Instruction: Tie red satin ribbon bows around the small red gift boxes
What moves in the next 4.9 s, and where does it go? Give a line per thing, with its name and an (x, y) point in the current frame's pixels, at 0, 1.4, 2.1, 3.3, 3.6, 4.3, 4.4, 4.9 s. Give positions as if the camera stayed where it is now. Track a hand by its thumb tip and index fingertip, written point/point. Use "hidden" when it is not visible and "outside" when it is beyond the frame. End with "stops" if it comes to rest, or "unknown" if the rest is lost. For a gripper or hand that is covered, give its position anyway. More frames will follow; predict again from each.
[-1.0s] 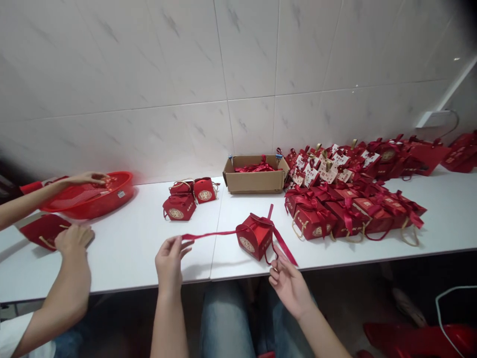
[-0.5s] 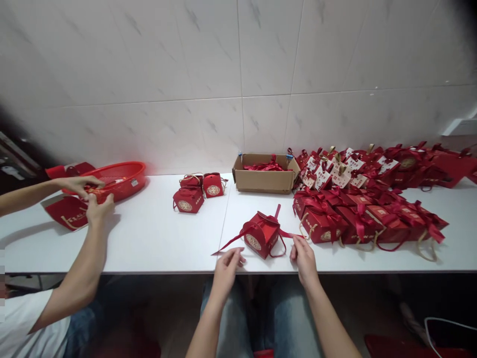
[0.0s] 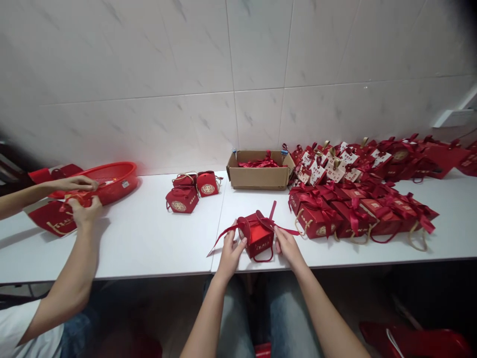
red gift box with red cord handles: (257, 236) (257, 242) (257, 247) stops
red satin ribbon: (256, 220) (257, 229) (255, 228) (256, 232) (257, 233) (255, 235) (256, 235) (260, 220)
left hand: (245, 238)/(242, 225) (251, 240)/(243, 223) (208, 214)/(207, 215) (245, 176)/(243, 176) (245, 171)/(243, 174) (249, 173)/(247, 173) (248, 174)/(247, 173) (261, 179)/(256, 176)
right hand: (275, 227)/(273, 239) (268, 232)/(270, 223) (299, 204)/(297, 202) (271, 181)/(270, 177) (264, 183)/(263, 179) (265, 181)/(262, 178) (265, 179)/(262, 177) (261, 181)/(259, 174)

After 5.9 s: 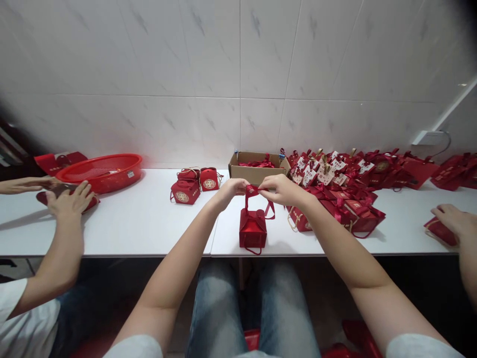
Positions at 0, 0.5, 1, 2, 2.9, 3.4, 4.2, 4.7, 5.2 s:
red satin ribbon: (252, 193) (253, 186) (256, 187) (256, 220) (262, 213) (258, 214) (250, 213) stops
left hand: (247, 185)/(251, 190) (255, 188)/(253, 186) (234, 184)/(233, 169) (205, 223)/(206, 210) (256, 219)/(254, 210) (253, 211)/(256, 212) (242, 215)/(237, 212) (251, 195)/(256, 191) (245, 216)/(246, 218)
right hand: (262, 193)/(259, 197) (260, 184)/(254, 186) (272, 182)/(268, 182) unknown

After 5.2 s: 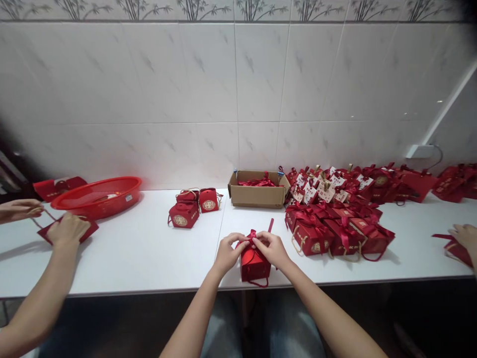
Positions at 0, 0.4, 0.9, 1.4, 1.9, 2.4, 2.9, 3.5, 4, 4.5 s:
red satin ribbon: (252, 238) (250, 243) (251, 241) (253, 242) (255, 241) (255, 244) (254, 248) (252, 250) (253, 248) (257, 249)
left hand: (248, 243)/(249, 244) (251, 246)/(251, 243) (248, 246)/(251, 244) (248, 243)/(253, 240) (252, 247)/(255, 246) (250, 247)/(254, 247) (247, 248)/(252, 247) (245, 251)/(247, 253) (251, 251)/(251, 250) (256, 251)/(253, 252)
right hand: (254, 240)/(254, 242) (254, 244)/(251, 243) (254, 246)/(250, 245) (251, 245)/(251, 250) (256, 240)/(253, 245) (261, 244)/(255, 240) (259, 237)/(264, 244) (254, 248)/(255, 249) (256, 246)/(254, 246) (258, 244)/(256, 245)

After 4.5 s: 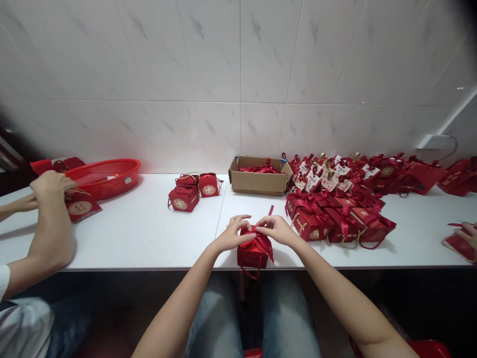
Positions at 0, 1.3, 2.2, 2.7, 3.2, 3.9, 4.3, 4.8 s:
left hand: (254, 235)/(251, 235) (257, 225)/(247, 228) (260, 228)/(250, 236) (258, 229)/(245, 236) (247, 238)/(248, 233) (244, 233)/(250, 228) (241, 226)/(245, 222) (245, 227)/(249, 229)
right hand: (256, 228)/(254, 229) (259, 225)/(257, 223) (264, 224)/(263, 222) (264, 221)/(263, 220) (266, 230)/(259, 221) (261, 237)/(261, 236) (257, 235)/(261, 236) (250, 226)/(263, 231)

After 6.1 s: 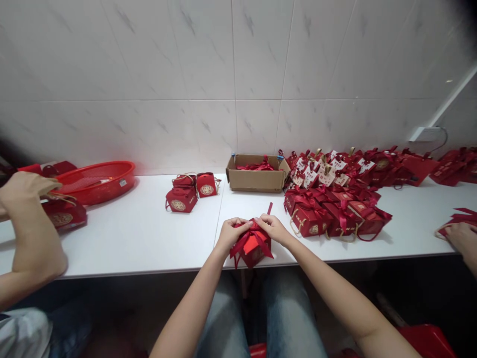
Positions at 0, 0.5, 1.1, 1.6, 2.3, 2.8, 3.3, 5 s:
red gift box with red cord handles: (251, 245) (252, 243) (254, 244) (435, 217) (388, 217) stops
red satin ribbon: (251, 229) (253, 228) (255, 231) (474, 212) (393, 209) stops
red gift box with gold cord handles: (64, 214) (64, 214) (64, 214) (64, 214) (64, 214) (171, 212) (182, 218) (240, 211)
left hand: (253, 224)/(241, 231) (254, 225)/(245, 232) (253, 227)/(248, 221) (214, 234)/(208, 225) (212, 239)/(208, 231) (186, 216)/(167, 211) (184, 220)/(171, 213) (222, 200)/(220, 198)
right hand: (255, 219)/(263, 228) (256, 217)/(264, 224) (263, 253)/(260, 227) (422, 229)/outside (336, 277)/(343, 274) (276, 296)/(275, 282) (276, 295)/(275, 282) (265, 174)/(262, 179)

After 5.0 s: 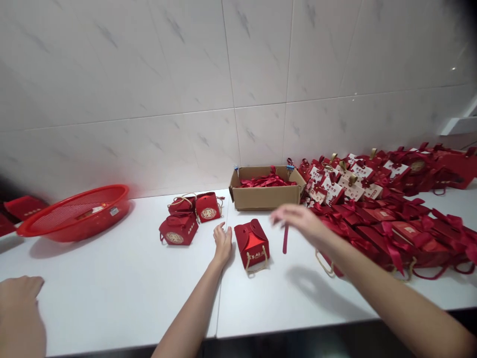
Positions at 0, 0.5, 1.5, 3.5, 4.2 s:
red satin ribbon: hidden hidden (274, 181) outside outside
left hand: (229, 229)/(226, 225) (228, 230)/(223, 226) (231, 230)/(231, 229) outside/(340, 337) outside
right hand: (281, 196)/(276, 200) (276, 187)/(275, 183) (275, 182)/(275, 180) outside (344, 356)/(329, 340)

